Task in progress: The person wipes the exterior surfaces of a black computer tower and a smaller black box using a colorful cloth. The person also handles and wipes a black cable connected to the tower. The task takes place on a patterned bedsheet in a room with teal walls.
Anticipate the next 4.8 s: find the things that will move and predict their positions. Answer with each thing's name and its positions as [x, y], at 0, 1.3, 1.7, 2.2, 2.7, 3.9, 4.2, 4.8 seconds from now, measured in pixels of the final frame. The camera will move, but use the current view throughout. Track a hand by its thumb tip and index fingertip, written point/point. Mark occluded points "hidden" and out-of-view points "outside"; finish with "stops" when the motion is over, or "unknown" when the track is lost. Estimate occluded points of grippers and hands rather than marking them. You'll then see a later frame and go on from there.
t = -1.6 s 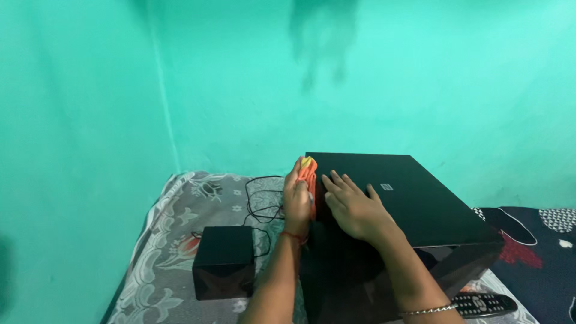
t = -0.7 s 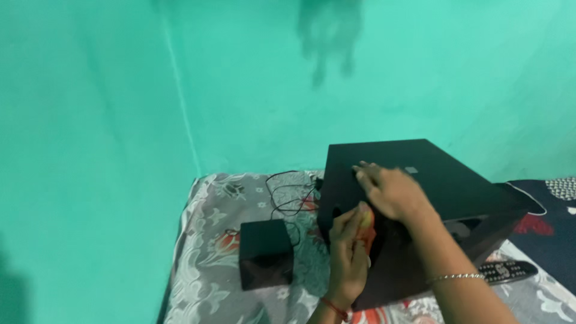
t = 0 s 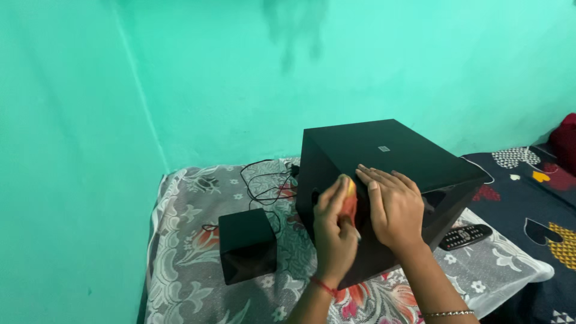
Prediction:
orange multicolored cloth: [349, 205] [354, 229] [342, 259] [336, 283] [322, 237] [324, 249] [320, 272] [318, 218]
left hand: [341, 218]/[346, 179] [348, 242]/[347, 206] [339, 265]/[336, 234] [333, 287]/[327, 259] [325, 242]/[319, 223] [323, 253]/[316, 232] [313, 242]/[319, 251] [315, 231]/[314, 202]
right hand: [374, 182]/[359, 171] [366, 191]/[359, 178] [343, 194]/[350, 177] [349, 193]/[350, 179] [370, 195]/[357, 181] [353, 193]/[349, 179] [357, 191]/[351, 176] [352, 191]/[348, 177]

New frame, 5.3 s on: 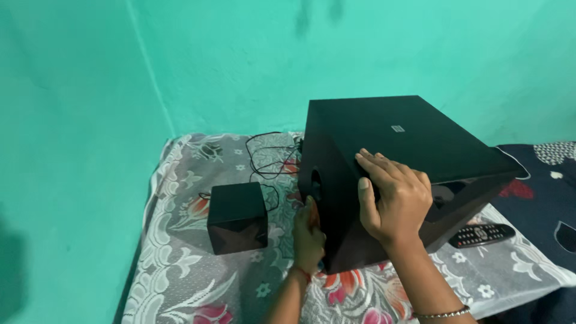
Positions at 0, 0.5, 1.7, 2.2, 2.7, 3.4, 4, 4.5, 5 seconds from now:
orange multicolored cloth: [315, 218] [329, 265] [343, 237] [354, 174] [419, 138] [431, 129] [467, 93] [542, 80] outside
left hand: [315, 221]/[316, 206] [322, 233]/[330, 253] [326, 200]/[340, 208] [338, 144]/[356, 136] [416, 112]/[428, 110] [429, 108]/[430, 102] [465, 79]/[469, 69] [533, 76]/[539, 40] [575, 107]/[560, 57]
right hand: [363, 176]/[360, 158] [369, 174]/[366, 158] [365, 190]/[369, 166] [383, 173]/[376, 157] [434, 135]/[397, 159] [472, 106]/[420, 129] [500, 82]/[448, 89] [553, 72]/[523, 69] outside/[571, 53]

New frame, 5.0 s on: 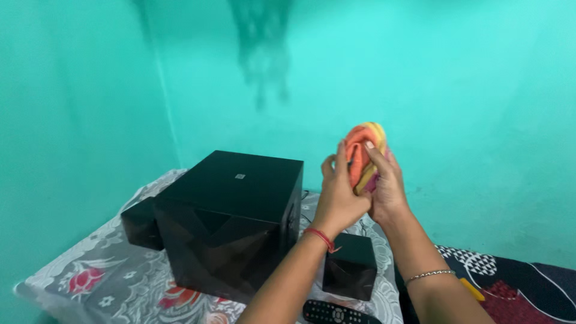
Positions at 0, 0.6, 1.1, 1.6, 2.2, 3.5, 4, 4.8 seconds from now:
orange multicolored cloth: [364, 157] [366, 182] [368, 168] [353, 181] [313, 211] [287, 224] [284, 235] [283, 252]
left hand: [366, 189]/[339, 139] [353, 185]/[350, 164] [380, 194]/[364, 165] [353, 207]/[351, 192] [299, 224]/[291, 215] [281, 247]/[249, 233] [276, 277]/[242, 277] [262, 315]/[237, 318]
right hand: [370, 146]/[366, 137] [380, 161]/[360, 153] [378, 152]/[355, 149] [358, 170]/[342, 163] [313, 221]/[312, 191] [292, 241]/[290, 228] [288, 247]/[284, 247] [292, 262]/[284, 266]

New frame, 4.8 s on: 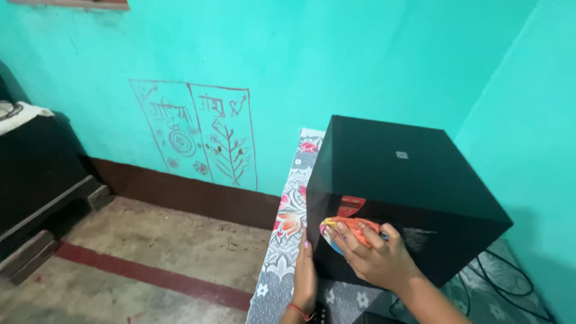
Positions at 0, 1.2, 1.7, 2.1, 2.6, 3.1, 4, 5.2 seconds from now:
orange multicolored cloth: [349, 231] [350, 255] [338, 266] [353, 268] [363, 250] [360, 268] [365, 275] [372, 257]
left hand: [305, 242]/[306, 228] [306, 244]/[309, 229] [299, 245]/[310, 231] [298, 245]/[307, 231] [299, 245]/[307, 233] [300, 245]/[307, 233] [303, 247]/[307, 234] [329, 194]/[346, 189]
right hand: [347, 248]/[331, 232] [346, 270]/[329, 255] [331, 288]/[324, 274] [357, 289]/[340, 276] [364, 265]/[347, 248] [357, 287]/[341, 270] [357, 290]/[340, 275] [366, 272]/[347, 255]

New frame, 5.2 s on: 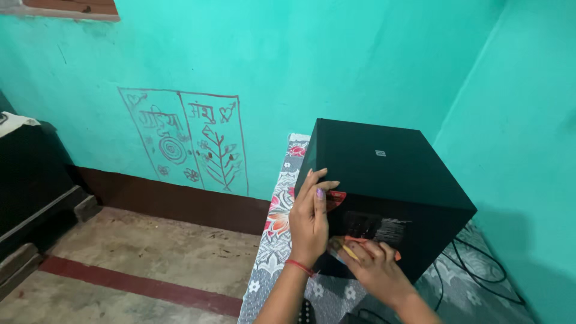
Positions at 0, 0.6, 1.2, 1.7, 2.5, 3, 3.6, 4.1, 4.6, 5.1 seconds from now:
orange multicolored cloth: [360, 249] [363, 218] [382, 212] [379, 203] [450, 217] [405, 217] [392, 248] [387, 225] [376, 252] [370, 271]
left hand: [319, 189]/[334, 185] [312, 189]/[327, 183] [310, 187]/[323, 177] [313, 189]/[326, 182] [309, 189]/[321, 179] [338, 202]/[343, 187] [346, 207]/[345, 188] [334, 237]/[299, 216] [328, 251]/[299, 233] [326, 252]/[300, 235]
right hand: [355, 264]/[337, 249] [357, 237]/[348, 215] [371, 225]/[362, 214] [372, 213]/[360, 202] [440, 227]/[439, 213] [395, 228]/[390, 213] [384, 262]/[371, 251] [381, 242]/[372, 224] [366, 264]/[351, 252] [359, 288]/[345, 271]

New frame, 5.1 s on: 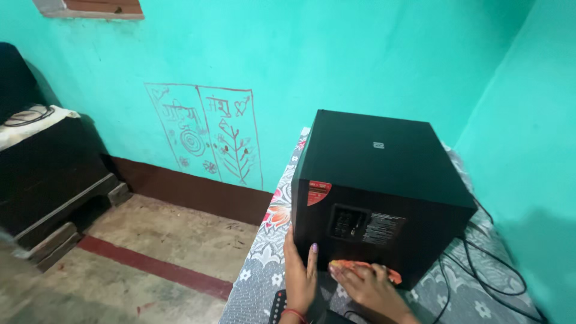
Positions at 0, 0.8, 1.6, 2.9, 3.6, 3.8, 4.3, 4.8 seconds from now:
orange multicolored cloth: [362, 270] [393, 230] [387, 278] [403, 281] [446, 218] [432, 230] [407, 268] [415, 279]
left hand: [313, 246]/[288, 227] [312, 245]/[289, 224] [319, 250]/[275, 223] [369, 258]/[377, 216] [371, 258]/[376, 217] [371, 256]/[377, 216] [373, 262]/[376, 215] [372, 263]/[378, 217]
right hand: [349, 286]/[335, 268] [388, 240]/[379, 227] [377, 296]/[361, 282] [397, 304]/[393, 297] [443, 234]/[440, 215] [429, 245]/[424, 226] [413, 286]/[400, 268] [415, 291]/[398, 278]

